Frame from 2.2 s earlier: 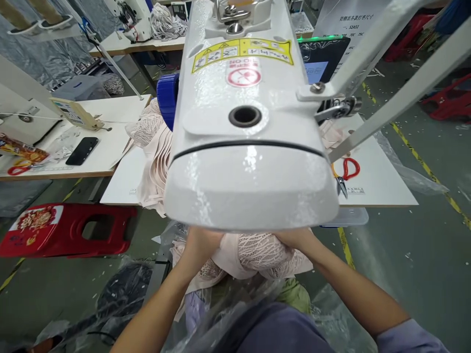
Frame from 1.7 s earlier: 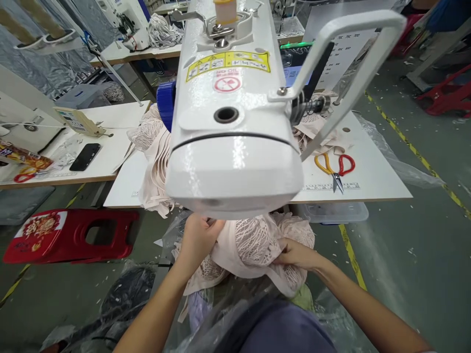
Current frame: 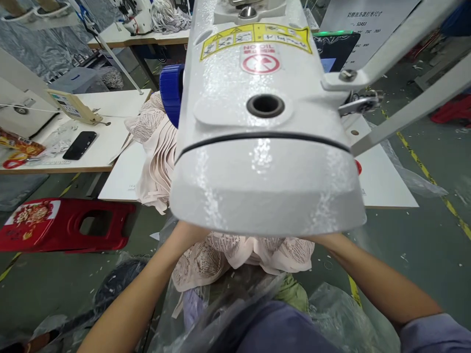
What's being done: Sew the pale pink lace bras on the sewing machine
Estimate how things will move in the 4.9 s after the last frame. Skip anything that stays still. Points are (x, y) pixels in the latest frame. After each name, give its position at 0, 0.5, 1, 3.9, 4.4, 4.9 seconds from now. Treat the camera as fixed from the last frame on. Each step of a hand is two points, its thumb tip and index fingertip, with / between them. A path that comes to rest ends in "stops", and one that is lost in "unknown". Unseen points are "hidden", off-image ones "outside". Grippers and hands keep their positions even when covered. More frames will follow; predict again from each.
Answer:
pale pink lace bra: (258, 251) (266, 256) (257, 247) (270, 252) (261, 246) (301, 238)
pale pink lace bra: (200, 265) (200, 265) (200, 265) (200, 265) (192, 265) (221, 309)
right hand: (253, 221)/(262, 227) (253, 218)/(258, 217) (273, 236)/(259, 221) unknown

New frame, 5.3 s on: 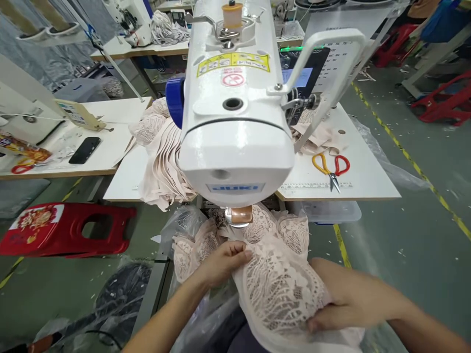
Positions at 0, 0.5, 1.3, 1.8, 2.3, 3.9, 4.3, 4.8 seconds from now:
pale pink lace bra: (281, 289) (248, 243) (237, 234) (251, 237) (251, 234) (253, 233) (264, 230) (271, 265)
left hand: (255, 254)/(244, 264) (247, 227)/(232, 242) (221, 210)/(216, 218) (221, 210)/(213, 219) (325, 349)/(329, 295) (215, 204)/(215, 202) (209, 210)/(209, 206) (264, 255)/(251, 255)
right hand: (309, 330)/(305, 337) (254, 222)/(270, 236) (257, 246)/(246, 236) (274, 246)/(276, 258) (295, 309)/(308, 322) (266, 226)/(254, 218) (292, 207)/(291, 205) (256, 251)/(257, 263)

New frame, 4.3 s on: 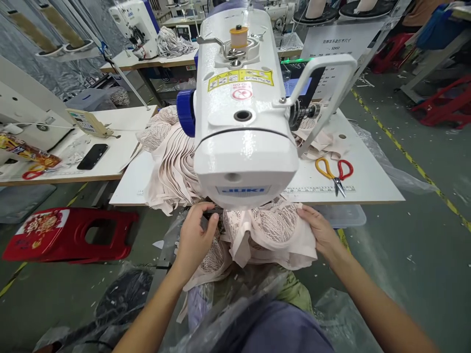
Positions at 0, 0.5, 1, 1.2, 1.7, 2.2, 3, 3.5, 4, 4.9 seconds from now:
pale pink lace bra: (269, 233) (278, 267) (246, 237) (246, 237) (255, 239) (252, 244) (260, 242) (291, 242) stops
pale pink lace bra: (212, 262) (212, 262) (212, 262) (212, 262) (212, 262) (212, 262) (194, 259) (229, 287) (291, 292) (254, 243)
left hand: (213, 214)/(214, 210) (269, 258)/(257, 258) (230, 212)/(230, 212) (230, 213)/(228, 215) (236, 261)/(219, 226) (208, 256)/(216, 240) (181, 261)/(177, 273) (213, 272)/(207, 285) (262, 253)/(256, 269) (233, 209)/(223, 208)
right hand: (296, 210)/(295, 208) (261, 254)/(263, 266) (248, 209)/(270, 215) (248, 210)/(268, 217) (273, 222)/(288, 234) (281, 231)/(279, 235) (265, 237)/(266, 220) (224, 317)/(240, 310) (307, 310)/(304, 296) (251, 213)/(256, 215)

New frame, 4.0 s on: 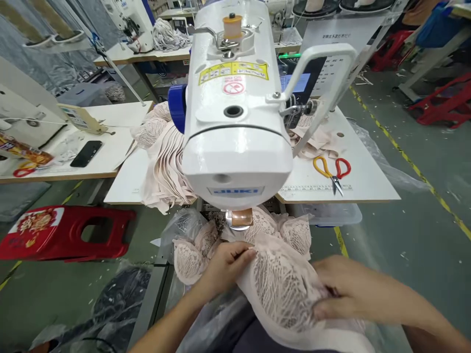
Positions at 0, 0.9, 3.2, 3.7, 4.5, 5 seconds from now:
pale pink lace bra: (286, 292) (251, 249) (272, 302) stops
small metal bobbin case: hidden hidden hidden hidden (242, 243) (253, 259)
left hand: (257, 252)/(252, 268) (229, 207)/(219, 207) unknown
right hand: (301, 308)/(299, 294) (247, 212)/(252, 214) unknown

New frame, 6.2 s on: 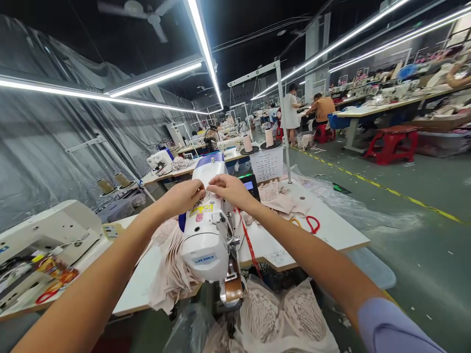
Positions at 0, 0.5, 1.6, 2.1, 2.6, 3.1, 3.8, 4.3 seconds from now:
orange bobbin with pale thread: (190, 197) (177, 199) (164, 199) (169, 193) hidden hidden (170, 227) (215, 334)
left hand: (204, 190)/(200, 193) (183, 193)/(177, 199) (164, 189)/(164, 204) (169, 178)/(168, 195) (178, 181)/(173, 196) (192, 181)/(187, 193) (172, 226)/(168, 232) (222, 323)/(220, 332)
right hand: (205, 189)/(207, 187) (195, 193)/(199, 197) (198, 192)/(204, 194) (199, 194)/(205, 195) (198, 192)/(205, 193) (198, 192)/(202, 195) (195, 192)/(198, 194) unknown

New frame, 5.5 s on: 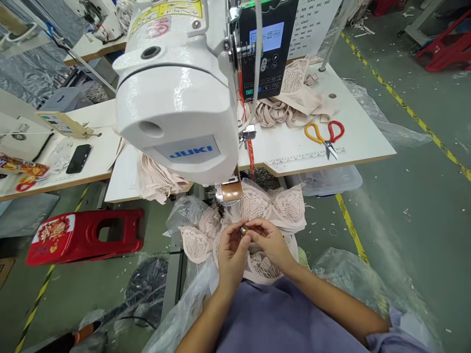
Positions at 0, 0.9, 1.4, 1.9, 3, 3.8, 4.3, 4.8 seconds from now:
small metal bobbin case: (244, 230) (247, 237) (227, 232) hidden (248, 237) (246, 228) stops
left hand: (247, 234)/(242, 221) (245, 233)/(242, 235) (227, 222)/(230, 209) (245, 225)/(248, 205) (249, 237)/(242, 202) (246, 232)/(243, 231) (245, 229)/(243, 226) (243, 229)/(243, 226)
right hand: (245, 233)/(244, 227) (245, 189)/(246, 197) unknown

